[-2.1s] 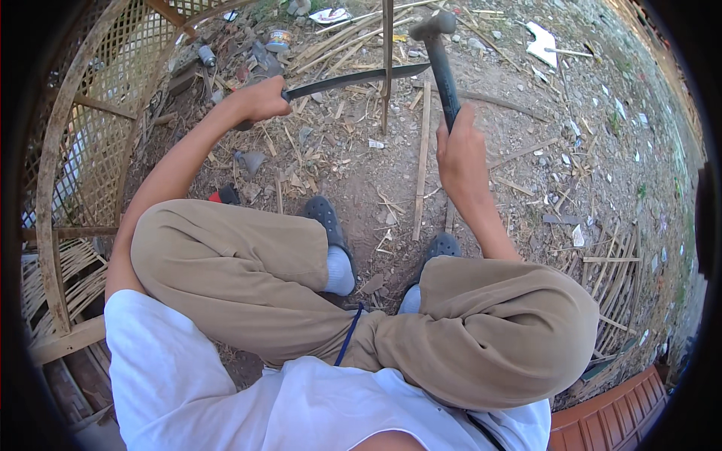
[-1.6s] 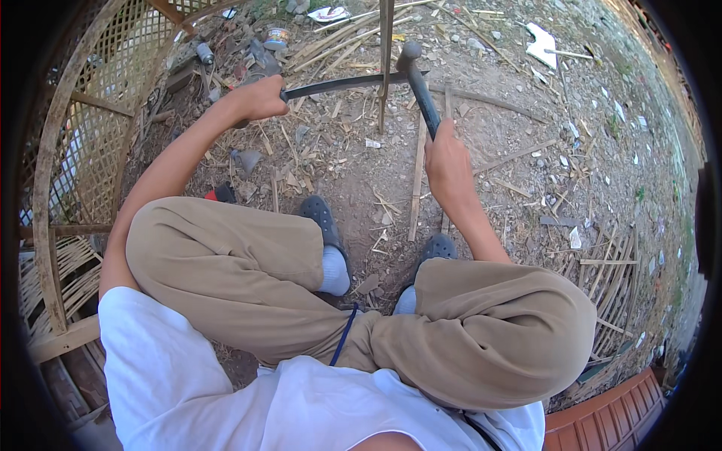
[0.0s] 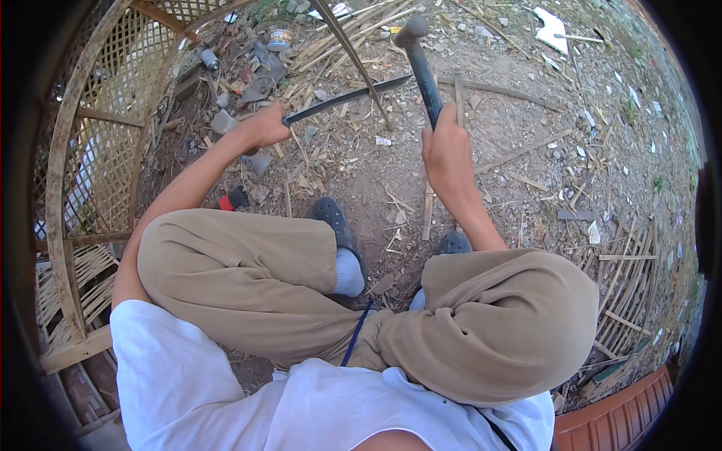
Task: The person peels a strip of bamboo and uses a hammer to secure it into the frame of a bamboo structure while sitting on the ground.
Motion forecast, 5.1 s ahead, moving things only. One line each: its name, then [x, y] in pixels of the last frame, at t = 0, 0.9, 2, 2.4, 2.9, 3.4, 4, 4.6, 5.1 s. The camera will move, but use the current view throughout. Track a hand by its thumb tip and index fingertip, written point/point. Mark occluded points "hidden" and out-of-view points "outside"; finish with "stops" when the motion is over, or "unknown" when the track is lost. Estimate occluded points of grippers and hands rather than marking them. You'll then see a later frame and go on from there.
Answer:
machete with dark handle: [329, 104] [373, 116] [325, 181] [293, 154] [263, 109] [272, 116] [253, 148] [249, 154] [253, 149]
hammer: [424, 77] [460, 89] [466, 205] [539, 229] stops
thin bamboo strip: [347, 47] [423, 49] [337, 189] stops
thin bamboo strip: [352, 45] [430, 49] [394, 241] stops
left hand: [288, 129]/[278, 120] [325, 142]/[319, 142] [299, 212]/[293, 211] [298, 208]/[298, 209] [296, 144]/[288, 151] [296, 184]/[287, 179] [290, 204]/[278, 197] [290, 212]/[276, 204] [291, 211]/[280, 204]
right hand: [434, 130]/[447, 123] [452, 136]/[463, 132] [466, 241]/[478, 232] [529, 255]/[541, 252] [454, 168]/[454, 158] [392, 160]/[389, 146] [393, 177]/[394, 154] [395, 183]/[397, 161] [392, 184]/[397, 164]

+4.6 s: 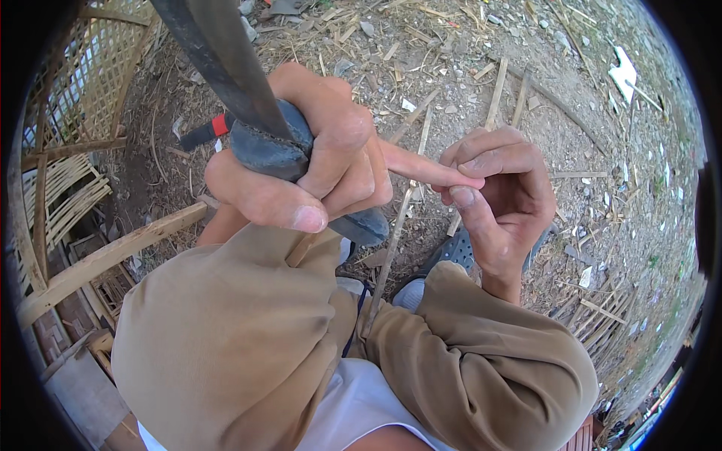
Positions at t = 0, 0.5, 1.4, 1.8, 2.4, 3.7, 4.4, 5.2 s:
machete with dark handle: [250, 101] [258, 93] [341, 67] [337, 90] [334, 96] stops
thin bamboo strip: [305, 245] [305, 245] [305, 245] [305, 245] [433, 139] hidden [523, 173] [290, 83]
thin bamboo strip: [395, 237] [395, 237] [393, 213] [410, 203] [579, 189] [600, 218] [574, 260] [588, 254]
left hand: [314, 229]/[286, 201] [314, 222]/[292, 199] [317, 109]/[309, 114] [321, 110]/[308, 96] [394, 66]/[392, 32] [484, 10]/outside [385, 72]/[408, 62] [384, 14]/[389, 1]
right hand: [453, 192]/[469, 167] [446, 188]/[463, 167] [408, 170]/[411, 178] [430, 160]/[429, 170] [572, 180]/[569, 177] [565, 250]/[568, 250] [564, 238]/[570, 243] [484, 158]/[490, 154]

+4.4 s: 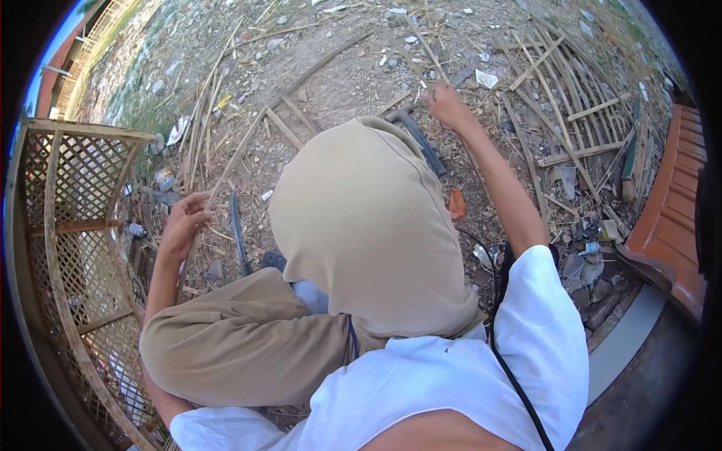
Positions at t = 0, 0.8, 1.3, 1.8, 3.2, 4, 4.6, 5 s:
machete with dark handle: [238, 231] [238, 231] [241, 251] [235, 212] [207, 92] [171, 88] [167, 147] [174, 163]
thin bamboo strip: [222, 180] [173, 240] [191, 260] [179, 218] [160, 161] [153, 166] [144, 193] [132, 192]
thin bamboo strip: [449, 90] [401, 71] stops
left hand: [208, 212]/[213, 194] [182, 195]/[181, 185] [199, 248]/[200, 235] [193, 210]/[198, 184] [141, 139]/[141, 132] [148, 136]/[137, 129] [144, 143]/[138, 133] [135, 151]/[130, 136]
right hand: [423, 97]/[433, 90] [278, 173]/[280, 166] [248, 288]/[249, 282] [248, 232]/[252, 230] [217, 93]/[213, 76] [165, 109]/[172, 104] [180, 187]/[192, 160] [194, 196]/[204, 180]

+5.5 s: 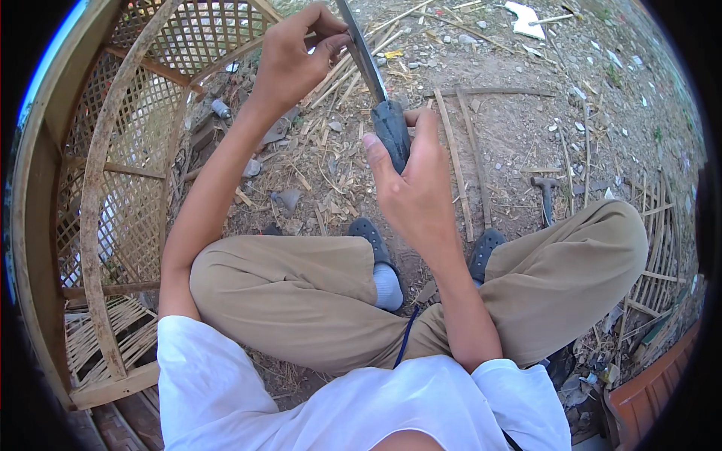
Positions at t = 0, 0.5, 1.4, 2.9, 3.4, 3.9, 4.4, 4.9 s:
machete with dark handle: [379, 92] [369, 110] [359, 124] [369, 145] [362, 106] [370, 149] [341, 124] [364, 139]
thin bamboo strip: [361, 65] [347, 68] [341, 70] [324, 94] [333, 86] [334, 99] [341, 100] [342, 99]
left hand: [342, 38]/[341, 32] [326, 39]/[323, 32] [313, 41]/[292, 36] [274, 55]/[254, 53] [298, 64]/[298, 46] [275, 62]/[277, 55] [279, 63]/[282, 52] [275, 60]/[277, 48]
right hand: [373, 138]/[397, 132] [370, 158]/[385, 156] [349, 170]/[368, 164] [372, 195]/[386, 185] [365, 160]/[375, 159] [371, 187]/[384, 182] [350, 180]/[366, 170] [363, 180]/[377, 172]

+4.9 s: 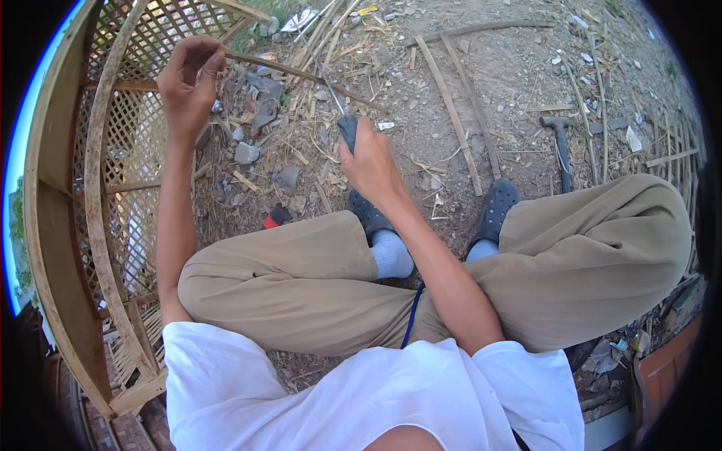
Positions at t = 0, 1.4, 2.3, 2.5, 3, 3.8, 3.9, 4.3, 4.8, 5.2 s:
machete with dark handle: [338, 105] [323, 80] [341, 115] [341, 111] [352, 111] [350, 117] [394, 135] [352, 115] [340, 114] [352, 119]
thin bamboo strip: [296, 72] [281, 68] [280, 80] [279, 82] [286, 79] [280, 82] [288, 75] [283, 81] stops
left hand: [216, 57]/[213, 46] [230, 40]/[225, 40] [215, 61]/[204, 47] [212, 62]/[201, 49] [220, 59]/[206, 45] [213, 57]/[202, 46] [216, 58]/[205, 46] [206, 58]/[197, 48] [203, 54]/[194, 46] [199, 58]/[191, 51]
right hand: [345, 148]/[361, 137] [329, 126]/[341, 121] [344, 157]/[358, 144] [353, 152]/[364, 140] [359, 149]/[370, 139] [362, 157]/[372, 144] [386, 160]/[396, 148] [360, 162]/[372, 150] [353, 160]/[366, 148] [371, 167]/[381, 155]

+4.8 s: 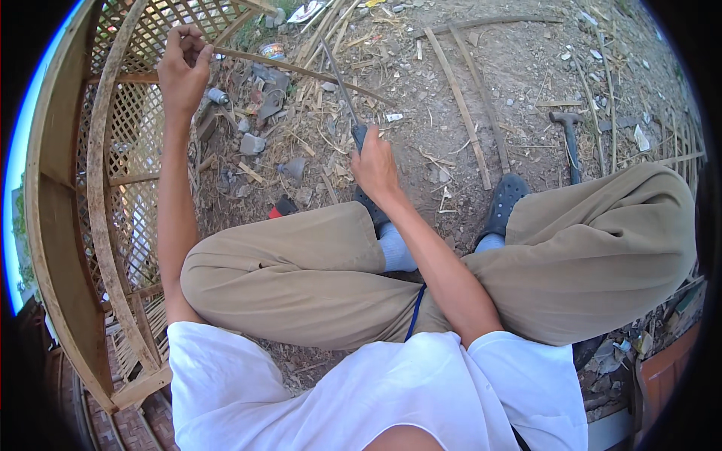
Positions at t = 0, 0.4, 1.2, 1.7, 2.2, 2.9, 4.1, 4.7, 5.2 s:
machete with dark handle: [347, 104] [360, 109] [315, 70] [286, 71] [285, 80] [351, 102] [341, 90] [338, 100] [355, 103]
thin bamboo strip: [293, 69] [288, 71] [276, 54] [305, 57] [302, 59] [284, 65] [302, 72] [301, 76] [307, 76]
left hand: [208, 43]/[200, 34] [205, 47]/[196, 39] [229, 33]/[222, 43] [248, 33]/[244, 35] [243, 36]/[238, 42] [215, 46]/[209, 55] [193, 9]/[212, 50] [200, 8]/[208, 50] [213, 2]/[219, 49]
right hand: [361, 151]/[374, 138] [379, 158]/[389, 145] [334, 128]/[343, 123] [300, 137]/[313, 132] [308, 145]/[324, 124] [353, 145]/[366, 132] [355, 140]/[369, 129] [354, 152]/[366, 139] [358, 149]/[367, 134]

